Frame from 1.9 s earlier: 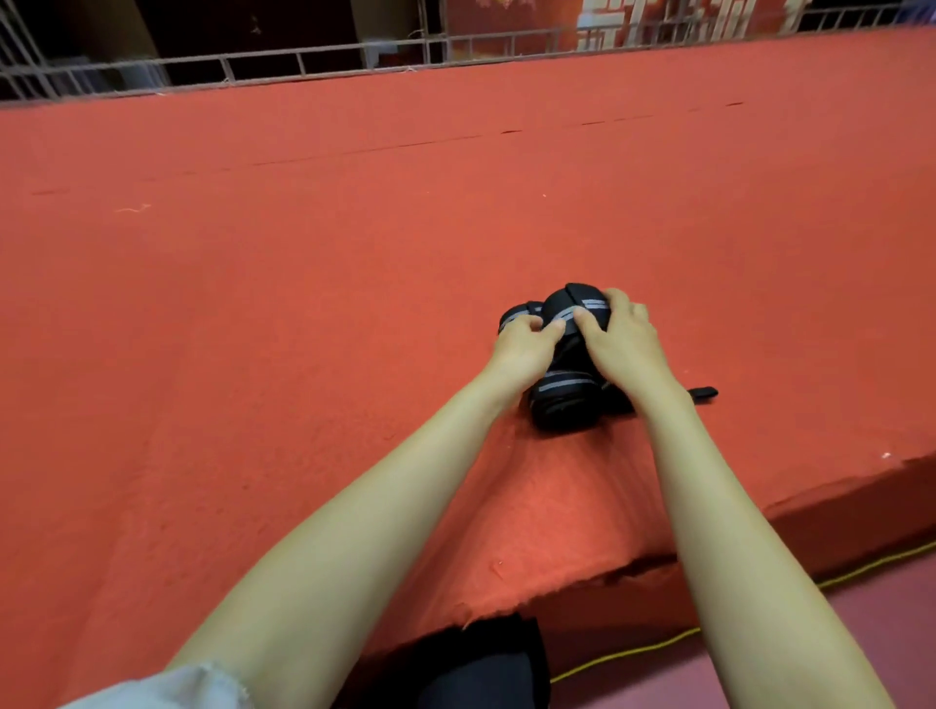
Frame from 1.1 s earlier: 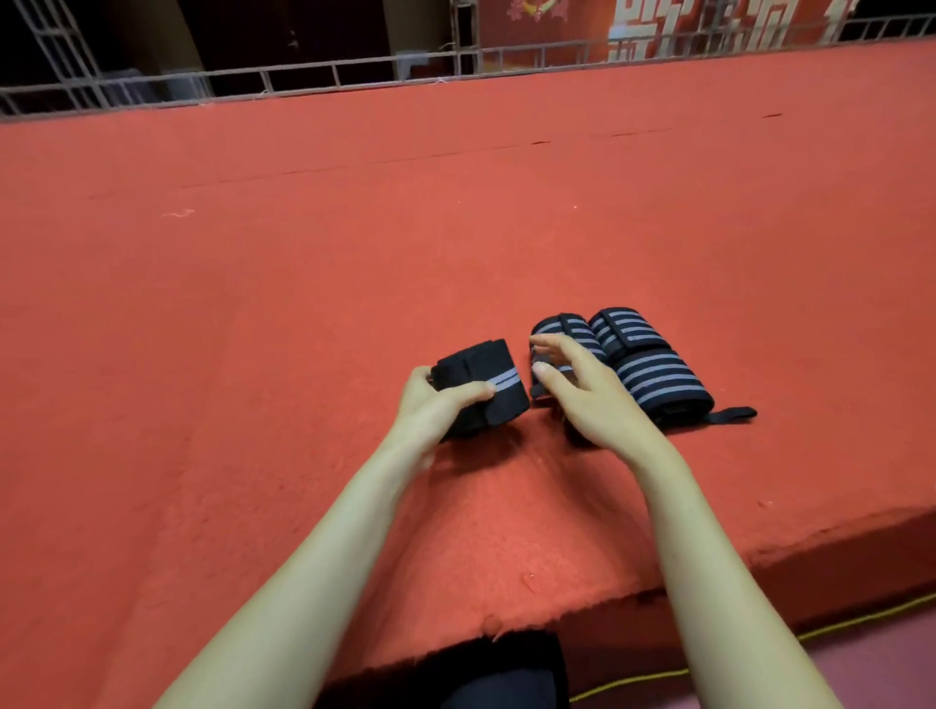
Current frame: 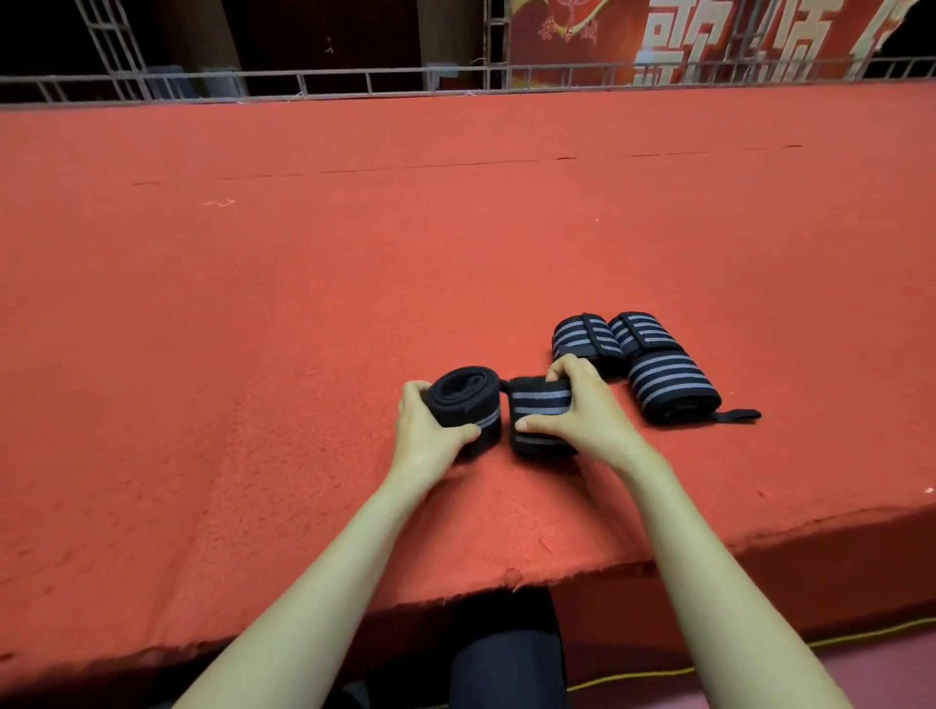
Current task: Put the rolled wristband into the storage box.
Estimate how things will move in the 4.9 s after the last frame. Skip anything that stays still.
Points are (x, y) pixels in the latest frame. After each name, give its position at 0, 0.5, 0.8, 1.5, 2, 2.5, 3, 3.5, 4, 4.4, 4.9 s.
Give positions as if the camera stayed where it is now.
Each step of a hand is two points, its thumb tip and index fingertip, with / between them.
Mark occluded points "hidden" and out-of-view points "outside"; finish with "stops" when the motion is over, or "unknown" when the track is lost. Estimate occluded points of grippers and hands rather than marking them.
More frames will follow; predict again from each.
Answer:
black rolled wristband with a central grey stripe: (464, 409) (390, 443) (357, 474) outside outside outside outside outside outside outside outside
grey-striped black rolled wristband: (541, 415) (472, 438) (421, 463) (52, 571) outside outside outside outside outside outside outside
left hand: (477, 430)/(438, 394) (411, 455)/(375, 417) (371, 485)/(339, 446) (12, 640)/outside outside outside outside outside outside outside outside
right hand: (517, 427)/(549, 388) (481, 456)/(452, 367) (436, 477)/(390, 398) (142, 561)/(104, 493) outside outside outside outside outside outside outside

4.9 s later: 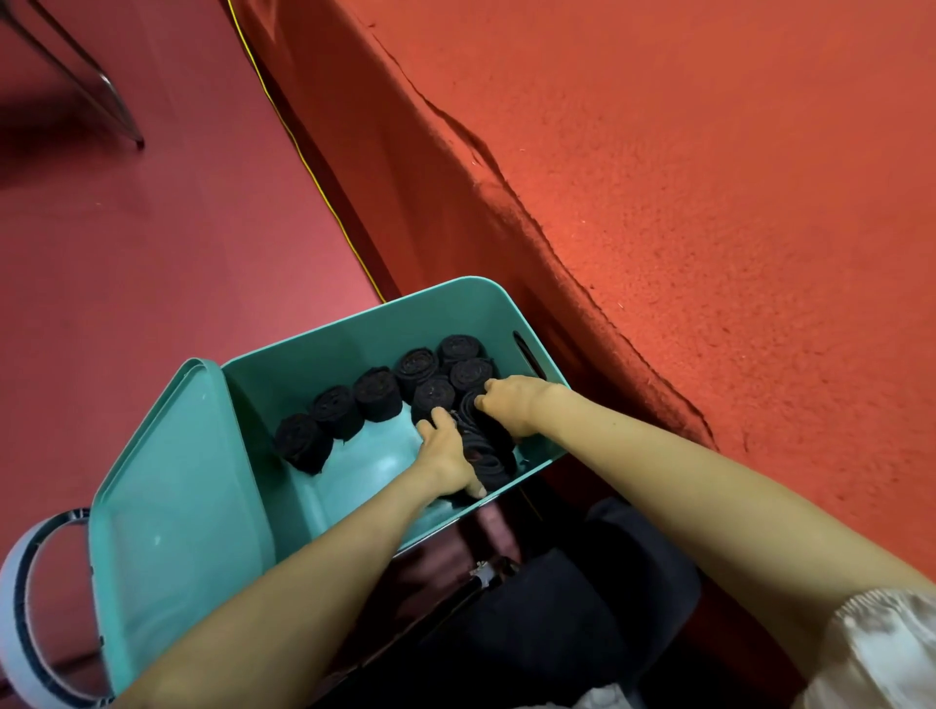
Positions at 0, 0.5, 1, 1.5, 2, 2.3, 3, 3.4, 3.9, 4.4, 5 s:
grey-striped black rolled wristband: outside outside outside outside outside outside outside outside outside outside (860, 397)
left hand: (485, 490)/(452, 424) (472, 466)/(451, 414) (689, 406)/(722, 363) outside outside outside outside outside outside outside (851, 453)/(876, 358)
right hand: (507, 426)/(482, 399) (512, 409)/(492, 381) (830, 489)/(852, 419) outside outside outside outside outside outside outside outside

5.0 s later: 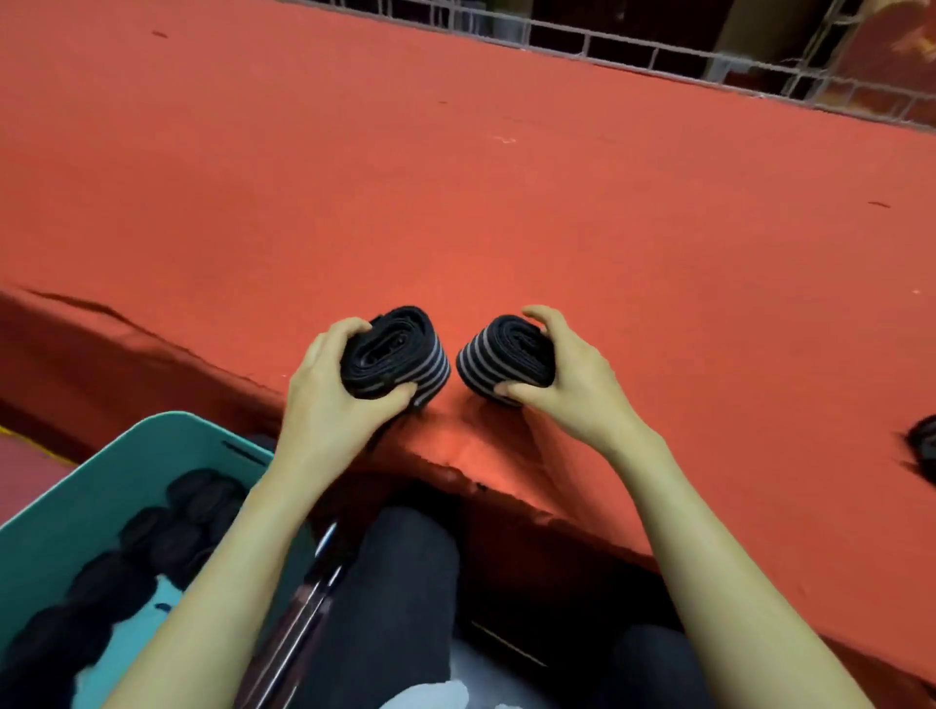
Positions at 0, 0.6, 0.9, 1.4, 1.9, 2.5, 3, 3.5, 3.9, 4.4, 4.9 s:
grey-striped black rolled wristband: (396, 358) (54, 559) (102, 628) (118, 659) (32, 646) (16, 616) (44, 610) (34, 615) (35, 615) (44, 626) (51, 630)
grey-striped black rolled wristband with a loop: (506, 358) (98, 488) (92, 536) (78, 579) (110, 576) (110, 616) (146, 628) (138, 668) (141, 683) (135, 655) (135, 655)
small black rolled wristband: (178, 547) (178, 547) (178, 547) (178, 547) (178, 547) (178, 547) (178, 547) (178, 547) (178, 547) (167, 599) (167, 615)
left hand: (408, 391)/(381, 334) (104, 565)/(19, 563) (115, 652)/(62, 648) (107, 702)/(65, 681) (80, 660)/outside (34, 663)/outside (61, 654)/(1, 622) (55, 665)/outside (53, 670)/outside (59, 684)/outside (64, 684)/(7, 648)
right hand: (497, 390)/(519, 314) (131, 515)/(110, 435) (134, 545)/(114, 490) (121, 583)/(103, 538) (136, 588)/(134, 536) (113, 631)/(116, 577) (178, 631)/(118, 601) (180, 657)/(97, 647) (187, 684)/(117, 678) (162, 573)/(146, 592) (157, 603)/(128, 625)

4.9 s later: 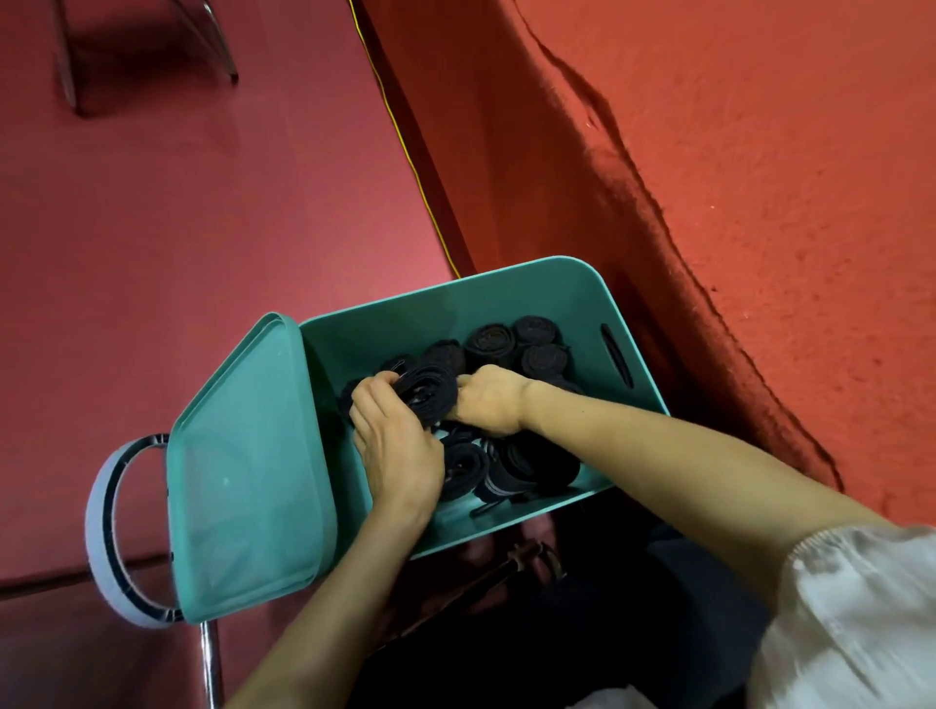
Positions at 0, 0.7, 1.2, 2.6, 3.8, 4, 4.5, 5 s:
grey-striped black rolled wristband: (424, 396) (429, 399) (414, 383) (465, 410) (498, 439) (498, 439) hidden hidden
small black rolled wristband: (465, 421) (487, 404) (497, 384) stops
left hand: (409, 437)/(395, 381) (418, 437)/(400, 383) (409, 429)/(381, 378) (431, 456)/(440, 416) (804, 467)/(827, 427) outside outside unknown
right hand: (469, 411)/(442, 406) (509, 401)/(482, 360) (476, 466)/(458, 430) (487, 432)/(469, 371) outside outside outside unknown

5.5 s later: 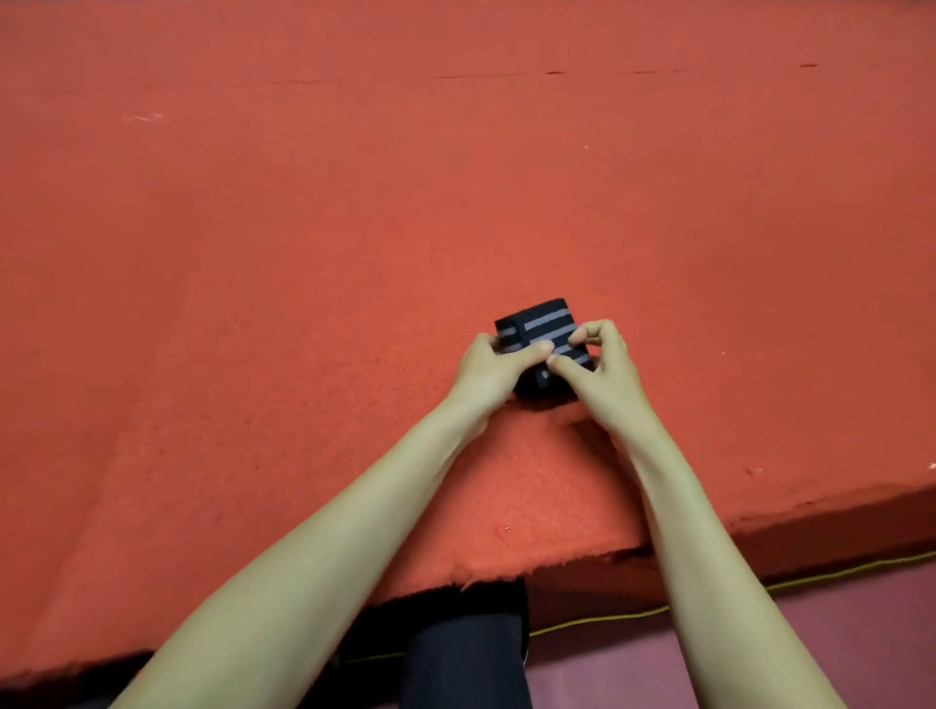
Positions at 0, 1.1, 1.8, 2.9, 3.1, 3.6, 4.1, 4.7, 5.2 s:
grey-striped black rolled wristband: (541, 348) hidden hidden hidden hidden outside hidden hidden hidden
left hand: (556, 346)/(524, 344) outside outside outside outside outside outside unknown
right hand: (545, 357)/(569, 341) outside outside outside outside outside outside outside outside

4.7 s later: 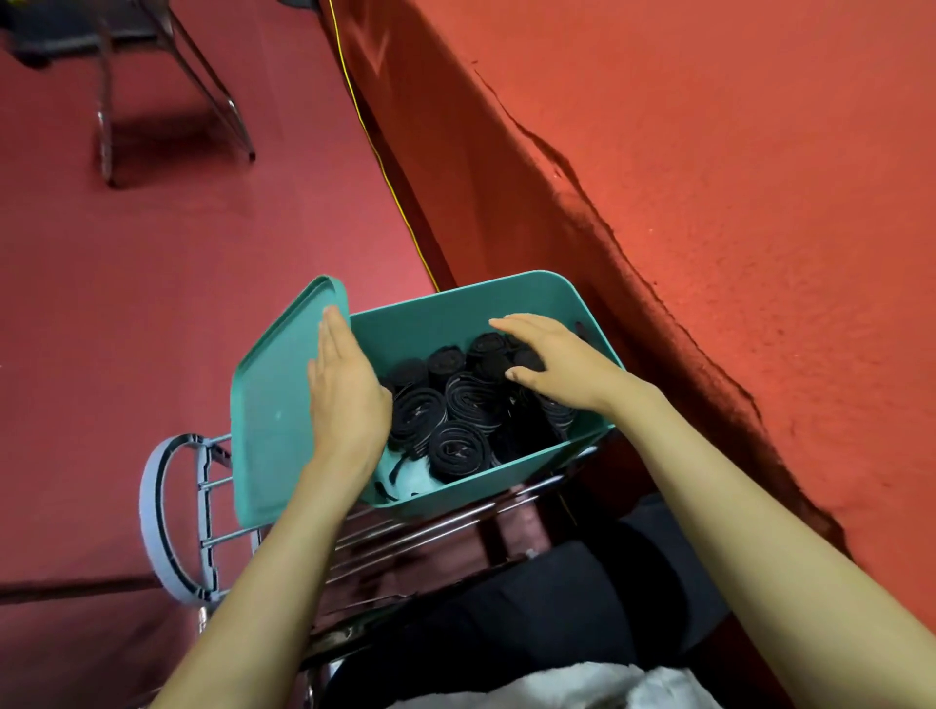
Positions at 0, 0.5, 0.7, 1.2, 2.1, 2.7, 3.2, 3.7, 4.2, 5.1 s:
teal plastic box lid: (290, 405) (454, 242) (528, 201) (437, 237) (467, 328) (465, 385) stops
left hand: (348, 390)/(322, 308) (487, 323)/(538, 259) (529, 285)/(559, 200) (408, 266)/(384, 235) (365, 307)/(320, 284) (395, 376)/(339, 346) (362, 375)/(335, 347) (328, 368)/(320, 356) (333, 342)/(332, 342) (330, 331)/(338, 326)
right hand: (507, 370)/(493, 316) (575, 304)/(570, 273) (597, 278)/(599, 247) (553, 263)/(559, 228) (587, 275)/(633, 232) (563, 352)/(598, 311) (549, 360)/(583, 313) (551, 363)/(579, 326) (570, 355)/(595, 325) (574, 345)/(595, 318)

